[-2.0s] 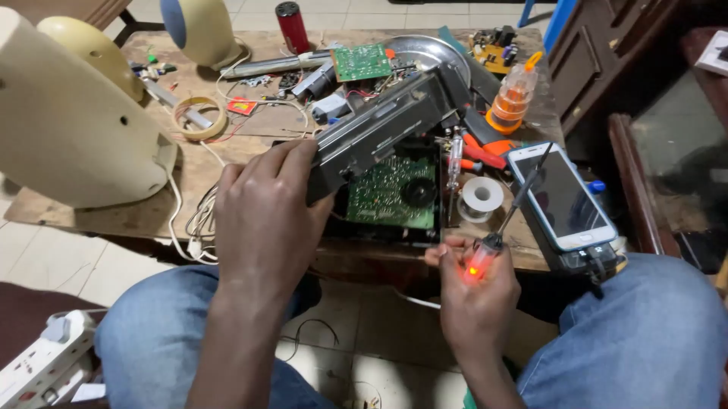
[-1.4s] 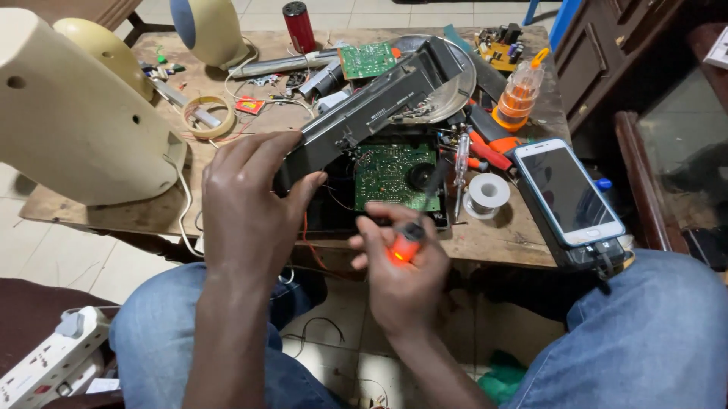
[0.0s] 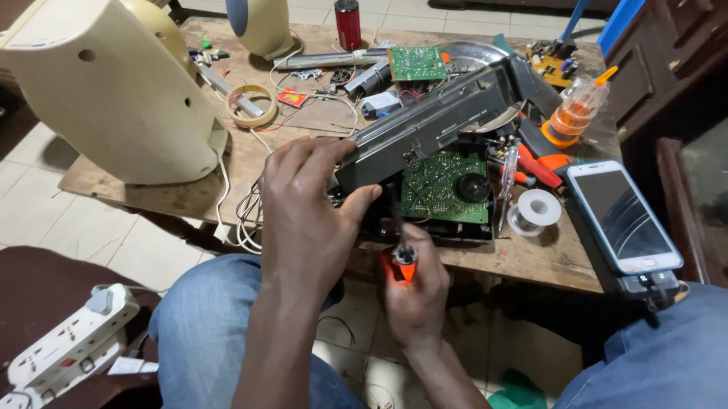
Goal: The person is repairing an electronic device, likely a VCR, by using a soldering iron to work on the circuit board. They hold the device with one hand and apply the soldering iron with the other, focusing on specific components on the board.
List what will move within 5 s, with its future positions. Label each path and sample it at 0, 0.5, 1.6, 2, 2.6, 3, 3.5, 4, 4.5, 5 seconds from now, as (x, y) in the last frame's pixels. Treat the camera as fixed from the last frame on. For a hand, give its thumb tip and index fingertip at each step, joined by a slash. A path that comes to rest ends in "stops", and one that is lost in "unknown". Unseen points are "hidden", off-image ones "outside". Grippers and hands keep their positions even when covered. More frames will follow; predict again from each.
black plastic device cover: (421, 130) (423, 128) (422, 127) (428, 129) (443, 133) (443, 132) (433, 135) stops
soldering iron with orange handle: (405, 254) (414, 243) (429, 238) (493, 229) (509, 200) (512, 205) (518, 189) (516, 190) (508, 192) (503, 189)
small connector with blue wire: hidden hidden hidden (413, 240) (424, 212) (422, 213) (422, 203) (424, 204) (424, 194) (423, 186)
left hand: (377, 192)/(353, 144) (378, 190)/(354, 144) (377, 190)/(353, 146) (379, 198)/(357, 152) (382, 211)/(403, 211) (438, 229)/(410, 210) (408, 211)/(409, 206) (401, 195)/(401, 196) (388, 201)/(408, 184) (386, 200)/(415, 176)
right hand: (397, 257)/(403, 229) (400, 252)/(404, 238) (411, 234)/(420, 233) (439, 230)/(455, 239) (439, 196)/(471, 208) (437, 194)/(470, 214) (429, 202)/(465, 208) (432, 207)/(475, 211) (436, 199)/(468, 205) (429, 195)/(461, 205)

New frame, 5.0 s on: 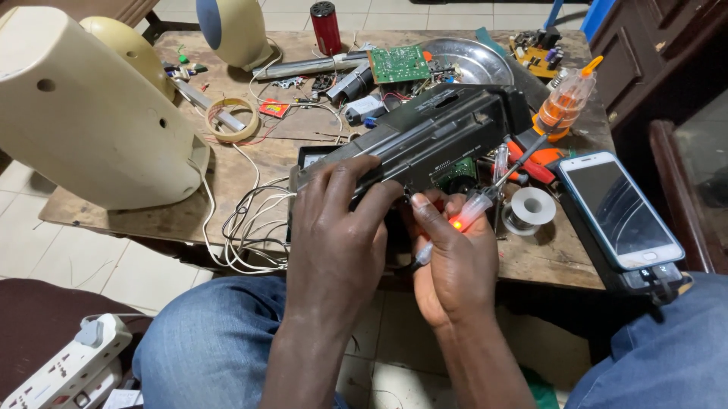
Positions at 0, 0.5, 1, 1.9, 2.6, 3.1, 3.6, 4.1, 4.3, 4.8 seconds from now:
soldering iron with orange handle: (490, 194) (492, 197) (494, 193) (494, 178) (499, 183) (490, 185) stops
left hand: (369, 215)/(395, 189) (371, 214)/(394, 189) (370, 213)/(393, 190) (371, 208)/(392, 190) (399, 204)/(387, 156) (396, 189)/(403, 189) (404, 188)/(404, 186) (402, 197)/(397, 189) (397, 198)/(401, 185) (393, 196)/(394, 173)
right hand: (415, 205)/(449, 212) (416, 210)/(450, 221) (410, 209)/(452, 219) (409, 198)/(438, 185) (421, 197)/(437, 189) (417, 203)/(447, 206) (420, 201)/(449, 211) (416, 203)/(450, 217) (415, 200)/(427, 202) (414, 196)/(445, 211)

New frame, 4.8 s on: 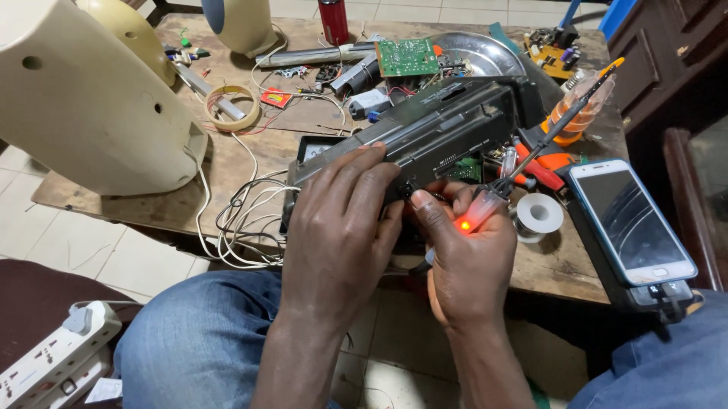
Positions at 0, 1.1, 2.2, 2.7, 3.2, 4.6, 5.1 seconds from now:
black plastic device cover: (414, 136) (418, 134) (428, 131) (421, 136) (414, 140) (405, 148) (399, 152)
soldering iron with orange handle: (499, 189) (508, 232) (448, 216) (470, 183) (461, 159) (464, 180) (471, 183)
left hand: (393, 198)/(395, 174) (390, 185)/(403, 182) (394, 183)/(399, 177) (393, 187)/(393, 181) (389, 191)/(394, 175) (400, 199)/(388, 175) (368, 186)/(372, 158)
right hand: (415, 198)/(447, 216) (442, 230)/(445, 231) (429, 235)/(451, 260) (431, 200)/(435, 206) (409, 182)/(431, 191) (417, 202)/(422, 186) (410, 197)/(424, 186)

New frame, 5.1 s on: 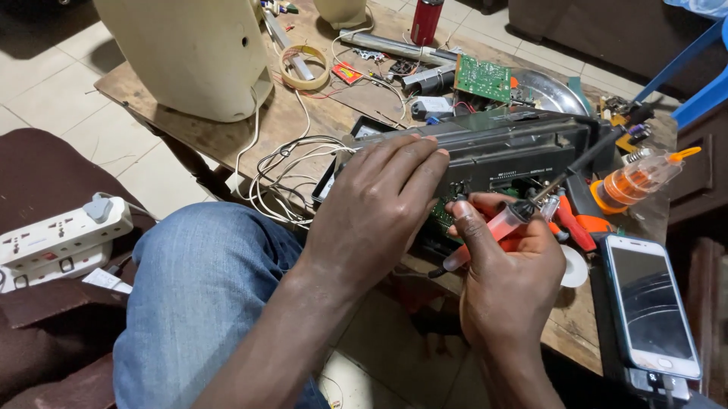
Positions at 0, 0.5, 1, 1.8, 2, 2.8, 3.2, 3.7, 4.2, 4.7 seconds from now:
black plastic device cover: (469, 156) (469, 158) (468, 158) (474, 153) (475, 152) (486, 151) (490, 146) (526, 123) (515, 126) (506, 127)
soldering iron with orange handle: (522, 210) (526, 211) (524, 206) (531, 198) (537, 202) (534, 197) (539, 202) (489, 241) (476, 245) (487, 254)
small connector with blue wire: (460, 193) (459, 192) (456, 191) (460, 189) (460, 189) (461, 190) (462, 186) (467, 173) (471, 158) (467, 158)
left hand: (427, 178)/(441, 153) (427, 186)/(445, 162) (448, 197)/(443, 167) (456, 191)/(452, 163) (451, 190)/(451, 163) (459, 193)/(459, 155) (464, 185)/(470, 157) (462, 163)/(472, 135) (459, 165)/(464, 138) (458, 165)/(462, 135)
right hand: (458, 203)/(474, 198) (463, 205)/(486, 199) (464, 197)/(487, 201) (470, 194)/(491, 194) (469, 198)/(493, 195) (473, 193)/(495, 190) (482, 200)/(498, 195) (454, 239)/(459, 249) (459, 247)/(464, 261) (468, 257)/(483, 290)

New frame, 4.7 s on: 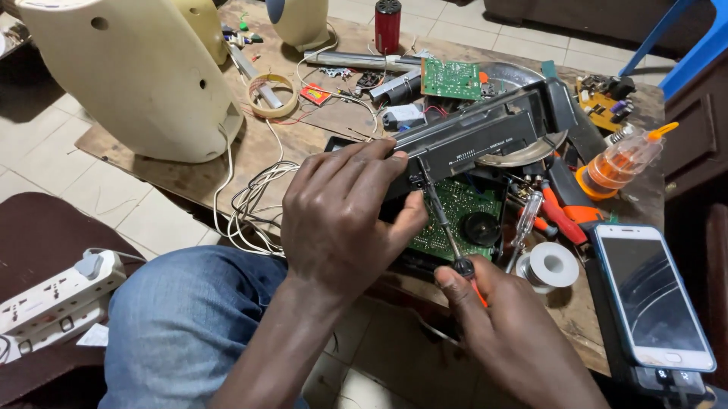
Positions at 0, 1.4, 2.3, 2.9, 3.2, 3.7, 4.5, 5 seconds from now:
black plastic device cover: (449, 143) (423, 151) (432, 153) (424, 156) (421, 159) (416, 148) stops
soldering iron with orange handle: (463, 268) (501, 176) (472, 246) (475, 247) (470, 230) (473, 234) (495, 250) (465, 250)
small connector with blue wire: (416, 180) (415, 189) (413, 189) (409, 191) (407, 192) (399, 183) stops
left hand: (410, 187)/(405, 158) (410, 196)/(399, 171) (410, 195)/(399, 171) (404, 197)/(376, 205) (402, 198)/(376, 198) (397, 189)/(355, 195) (406, 188)/(360, 174) (402, 186)/(358, 181)
right hand: (443, 274)/(465, 306) (426, 188)/(443, 201) (455, 267)/(492, 303) (461, 270)/(471, 280) (457, 250)/(503, 278) (462, 254)/(504, 281) (483, 271)/(522, 295) (450, 269)/(476, 295)

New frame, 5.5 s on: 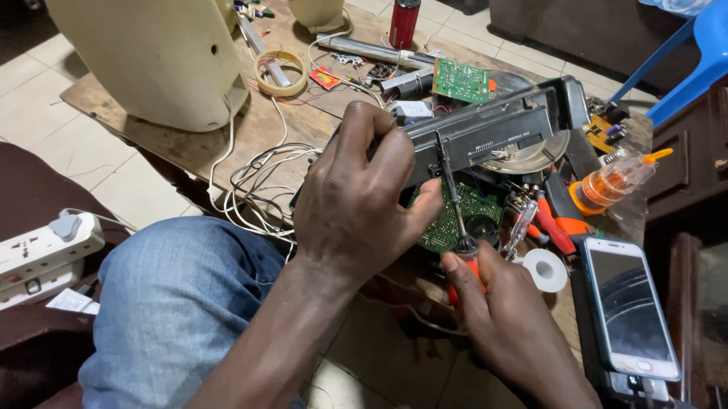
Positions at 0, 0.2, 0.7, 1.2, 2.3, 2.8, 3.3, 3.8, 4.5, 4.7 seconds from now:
soldering iron with orange handle: (466, 245) (469, 238) (468, 238) (467, 235) (519, 228) (548, 196) (524, 182) (526, 178) stops
left hand: (428, 173)/(395, 172) (427, 171)/(397, 169) (431, 170)/(397, 164) (427, 175)/(403, 165) (426, 173)/(392, 152) (430, 177)/(392, 138) (431, 174)/(394, 143) stops
right hand: (451, 259)/(475, 290) (454, 252)/(477, 269) (453, 251)/(471, 273) (455, 250)/(468, 263) (501, 248)/(544, 272) (541, 218)/(547, 186) (516, 204)/(522, 191) (536, 196)/(526, 176) (526, 186)/(524, 175) (527, 185)/(528, 181)

